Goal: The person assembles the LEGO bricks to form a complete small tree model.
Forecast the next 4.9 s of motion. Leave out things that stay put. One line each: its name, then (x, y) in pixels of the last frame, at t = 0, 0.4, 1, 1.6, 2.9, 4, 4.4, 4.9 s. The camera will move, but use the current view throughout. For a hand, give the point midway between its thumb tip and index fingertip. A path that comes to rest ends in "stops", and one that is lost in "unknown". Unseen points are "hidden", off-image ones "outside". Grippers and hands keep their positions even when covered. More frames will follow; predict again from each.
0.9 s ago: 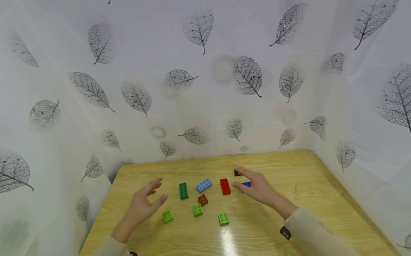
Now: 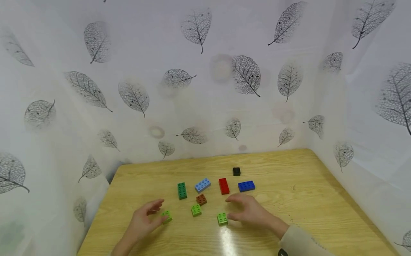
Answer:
lime green square brick: (167, 216) (167, 216) (166, 216) (166, 216) (188, 210) (216, 214) (221, 214) (222, 214)
left hand: (165, 208) (166, 213) (167, 215) (168, 217) (190, 212) (219, 217) (222, 217) (224, 217)
right hand: (226, 209) (225, 215) (224, 217) stops

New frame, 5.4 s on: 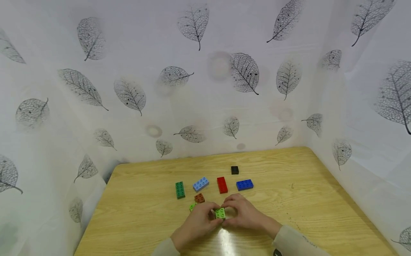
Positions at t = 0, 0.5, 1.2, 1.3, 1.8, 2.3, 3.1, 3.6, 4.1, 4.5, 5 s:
left hand: (222, 217) (223, 217) (222, 217) (223, 218) (219, 215) (197, 207) (193, 211) (195, 213) (195, 213) (194, 212) (198, 209)

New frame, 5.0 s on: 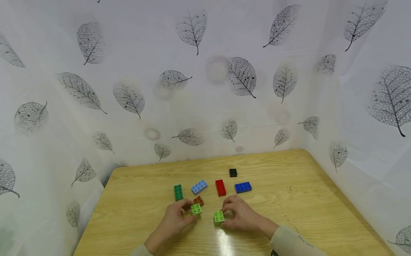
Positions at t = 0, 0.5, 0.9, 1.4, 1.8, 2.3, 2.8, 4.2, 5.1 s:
lime green square brick: (196, 209) (204, 209) (212, 210) (218, 212) (220, 214) (216, 211) stops
left hand: (196, 212) (204, 212) (212, 213) (217, 215) (220, 217) (217, 215) (217, 216) (216, 216) (215, 213)

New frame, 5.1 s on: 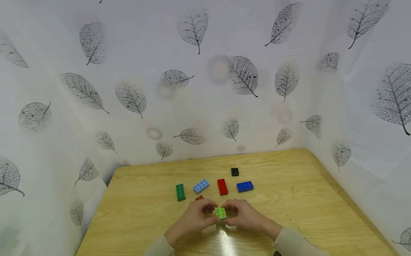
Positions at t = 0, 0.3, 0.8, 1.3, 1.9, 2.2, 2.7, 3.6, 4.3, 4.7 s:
dark green long brick: (180, 192) (180, 192) (180, 192) (181, 191) (181, 191) (181, 191) (183, 189) (201, 199) (209, 208) (211, 210)
left hand: (219, 214) (208, 204) (181, 189) (181, 191) (180, 192) (181, 193) (182, 193) (200, 202) (209, 210) (211, 213)

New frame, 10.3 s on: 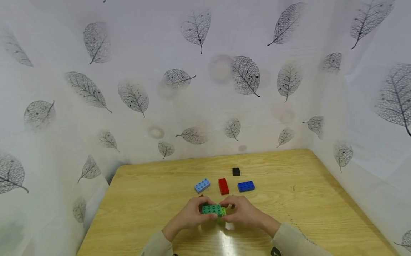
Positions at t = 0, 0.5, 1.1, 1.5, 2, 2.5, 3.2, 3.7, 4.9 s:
dark blue long brick: (246, 186) (246, 186) (246, 186) (246, 186) (246, 186) (246, 186) (246, 187) (244, 188) (234, 200)
right hand: (219, 214) (219, 214) (219, 212) (233, 193) (242, 183) (242, 185) (242, 188) (240, 190) (228, 201)

